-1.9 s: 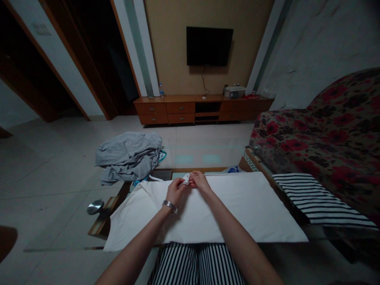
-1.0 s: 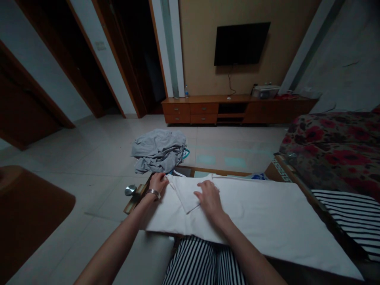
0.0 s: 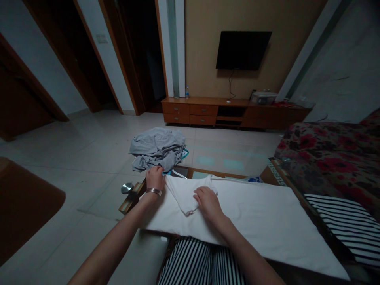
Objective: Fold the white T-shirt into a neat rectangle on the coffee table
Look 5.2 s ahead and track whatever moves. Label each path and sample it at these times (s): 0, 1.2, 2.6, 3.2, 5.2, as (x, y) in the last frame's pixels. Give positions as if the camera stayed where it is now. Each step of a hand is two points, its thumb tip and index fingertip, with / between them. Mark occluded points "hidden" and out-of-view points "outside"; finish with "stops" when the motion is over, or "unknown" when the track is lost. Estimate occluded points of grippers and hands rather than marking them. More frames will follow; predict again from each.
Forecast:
white T-shirt: (237, 215) (234, 217) (234, 217) (234, 217) (362, 238)
left hand: (166, 176)/(168, 172) (193, 192)/(195, 182) (192, 221)/(195, 205) (220, 202)/(219, 189) (342, 161)/(334, 159)
right hand: (194, 196)/(193, 194) (212, 180)/(211, 178) (287, 196)/(284, 190) (279, 211)/(276, 203) outside

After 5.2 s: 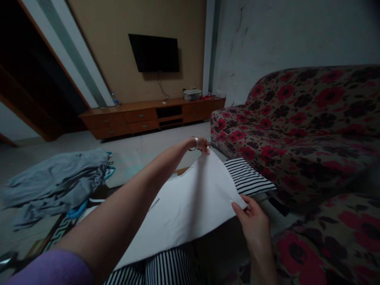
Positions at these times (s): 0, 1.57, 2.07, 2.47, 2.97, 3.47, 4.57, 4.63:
white T-shirt: (187, 206) (78, 263) (72, 263) (90, 260) (109, 246) (109, 246) (103, 247) (103, 247)
left hand: (209, 144)/(209, 143) (58, 217)/(61, 214) (46, 218)/(50, 214) unknown
right hand: (233, 203)/(237, 196) outside outside outside (126, 212)/(128, 205) (141, 198)/(146, 189) (150, 261)/(150, 253) (153, 260)/(151, 253)

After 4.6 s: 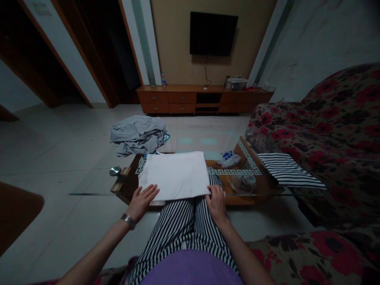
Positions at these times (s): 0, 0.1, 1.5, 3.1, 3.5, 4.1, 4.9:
white T-shirt: (176, 176) (176, 176) (177, 179) (171, 179) (169, 179) (148, 140) (163, 133)
left hand: (147, 199)/(159, 190) (145, 199)/(158, 190) (154, 176)/(151, 169) (207, 195)/(209, 193) (198, 192)/(204, 189) (93, 107)/(95, 104) (100, 75)/(103, 72)
right hand: (209, 193)/(208, 189) (211, 193)/(209, 189) (200, 178)/(200, 171) unknown

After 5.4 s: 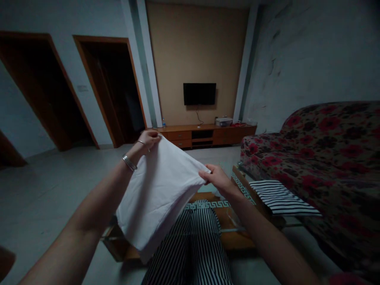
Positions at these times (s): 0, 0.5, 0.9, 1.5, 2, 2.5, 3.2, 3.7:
white T-shirt: (159, 190) (203, 200) (200, 206) (201, 205) (202, 207) (201, 202) (200, 194) (216, 174)
right hand: (199, 174)/(200, 176) (233, 200)/(233, 202) (220, 182)/(218, 181) (213, 179)/(212, 178) (215, 177)/(214, 176) (216, 174)/(217, 174) (225, 186)/(222, 184) (235, 164)/(233, 163)

